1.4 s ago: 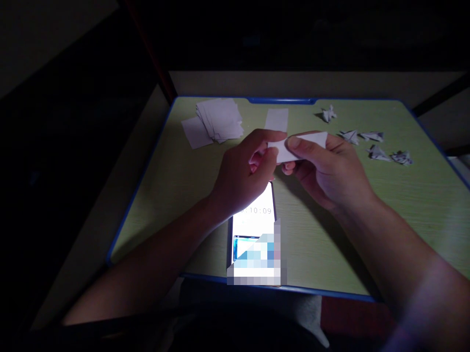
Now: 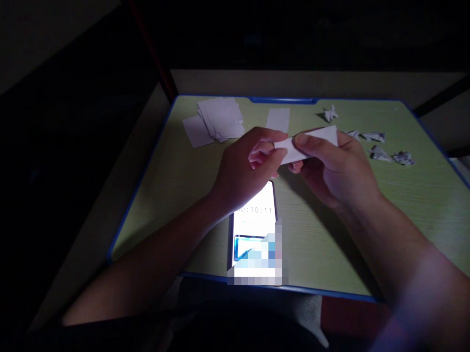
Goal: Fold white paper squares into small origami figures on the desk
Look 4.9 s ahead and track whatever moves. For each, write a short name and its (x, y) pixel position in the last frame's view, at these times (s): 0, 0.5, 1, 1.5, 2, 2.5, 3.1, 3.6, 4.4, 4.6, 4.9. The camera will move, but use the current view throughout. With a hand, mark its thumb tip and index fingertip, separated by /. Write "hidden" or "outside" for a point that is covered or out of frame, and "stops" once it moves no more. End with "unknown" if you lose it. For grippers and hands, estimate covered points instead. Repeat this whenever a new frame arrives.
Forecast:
folded white paper strip: (305, 146) (299, 143) (302, 141) (304, 143) (306, 145) (310, 141) (311, 137) (315, 132) (321, 127) (321, 128) (318, 130)
left hand: (284, 155)/(287, 144) (282, 157)/(280, 142) (286, 161)/(285, 140) (277, 150)/(276, 148) (279, 150)/(276, 156) (285, 164)/(287, 142) (288, 167)/(287, 143) (280, 154)/(294, 145) (285, 141)/(281, 156) (293, 144)/(278, 167) (298, 143)/(280, 168)
right hand: (294, 140)/(301, 146) (283, 146)/(287, 149) (287, 144)/(291, 149) (286, 146)/(295, 154) (283, 148)/(290, 155) (289, 141)/(294, 149) (290, 141)/(296, 150) (292, 139)/(300, 149) (297, 137)/(303, 146) (294, 142)/(297, 147) (292, 146)/(295, 150)

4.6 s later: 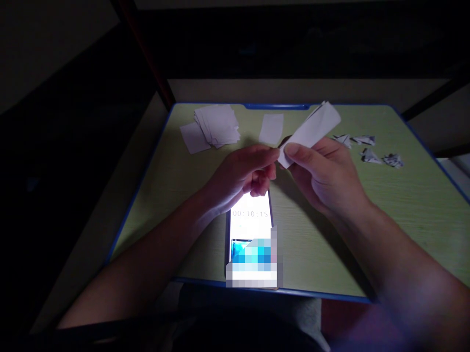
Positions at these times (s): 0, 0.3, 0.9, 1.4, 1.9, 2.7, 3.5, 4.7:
folded white paper strip: (308, 135) (306, 137) (306, 128) (278, 151) (276, 159) (271, 166) (271, 164) (266, 158)
left hand: (284, 150)/(271, 172) (288, 149)/(273, 173) (287, 157)/(273, 171) (273, 153)/(268, 159) (271, 155)/(265, 165) (271, 163)/(269, 166) (272, 164)/(280, 142) (269, 158)/(277, 136)
right hand: (284, 148)/(288, 153) (282, 152)/(285, 156) (284, 150)/(288, 157) (263, 170)/(272, 176) (281, 149)/(282, 150) (277, 153)/(277, 154) (278, 151)/(282, 156) (282, 145)/(285, 153)

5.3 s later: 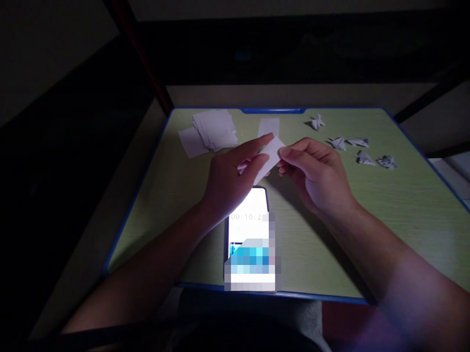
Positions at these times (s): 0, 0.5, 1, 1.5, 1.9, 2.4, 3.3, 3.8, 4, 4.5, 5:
folded white paper strip: (264, 160) (263, 160) (265, 156) (267, 152) (268, 152) (271, 150) (271, 150) (274, 146) stops
right hand: (279, 150)/(287, 160) (273, 152)/(278, 167) (277, 147)/(284, 164) (278, 146)/(284, 163) (275, 149)/(282, 167) (278, 147)/(286, 165) (275, 150)/(281, 167) (278, 147)/(284, 165) (276, 149)/(279, 166) stops

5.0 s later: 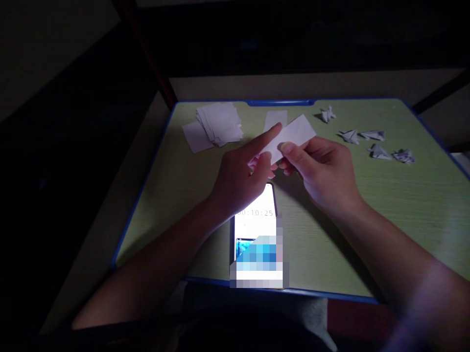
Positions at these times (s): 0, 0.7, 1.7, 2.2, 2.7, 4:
folded white paper strip: (286, 141) (288, 139) (288, 137) (292, 134) (282, 140) (294, 125)
left hand: (269, 157)/(279, 126) (269, 159)/(281, 128) (274, 158)/(282, 126) (274, 161)/(281, 125) (272, 146)/(266, 160) (276, 147)/(268, 161)
right hand: (282, 147)/(285, 164) (276, 154)/(282, 167) (272, 155)/(281, 168) (274, 152)/(284, 165) (264, 163)/(278, 172) (280, 151)/(291, 152)

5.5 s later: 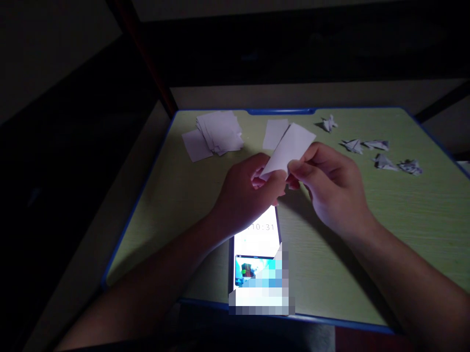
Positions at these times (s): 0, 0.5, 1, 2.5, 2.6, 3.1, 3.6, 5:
folded white paper strip: (287, 154) (296, 147) (294, 149) (295, 157) (295, 159) (293, 163) (291, 159) (293, 150)
left hand: (283, 177)/(285, 182) (297, 177)/(293, 181) (293, 176)/(289, 186) (296, 181)/(294, 190) (295, 181)/(293, 190) (294, 182)/(290, 192) (294, 178)/(289, 188) (283, 163)/(280, 168)
right hand: (287, 163)/(297, 175) (292, 160)/(304, 179) (292, 165)/(303, 183) (311, 150)/(311, 167) (313, 148)/(311, 166) (341, 129)/(332, 151) (311, 145)/(312, 167) (289, 163)/(295, 173)

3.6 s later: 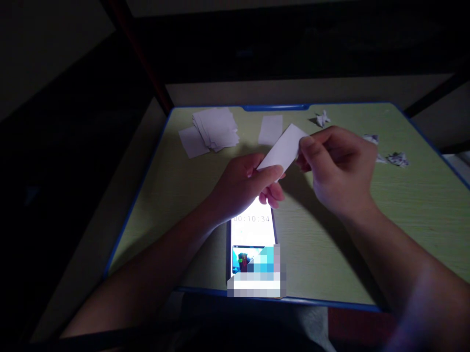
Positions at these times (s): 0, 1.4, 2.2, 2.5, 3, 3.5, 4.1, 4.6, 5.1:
folded white paper strip: (283, 152) (285, 143) (278, 142) (272, 139) (272, 140) (270, 140) stops
left hand: (286, 170)/(282, 180) (276, 156)/(273, 161) (275, 152)/(274, 163) (272, 150)/(275, 158) (273, 150)/(271, 164) (272, 152)/(272, 163) (269, 149)/(268, 162) (270, 148)/(268, 161) (270, 148)/(267, 158)
right hand: (302, 138)/(303, 160) (281, 156)/(287, 165) (280, 152)/(285, 156) (277, 152)/(281, 156) (274, 157)/(280, 159) (272, 157)/(275, 160) (271, 157)/(275, 158) (270, 160)/(275, 158) (273, 156)/(277, 158)

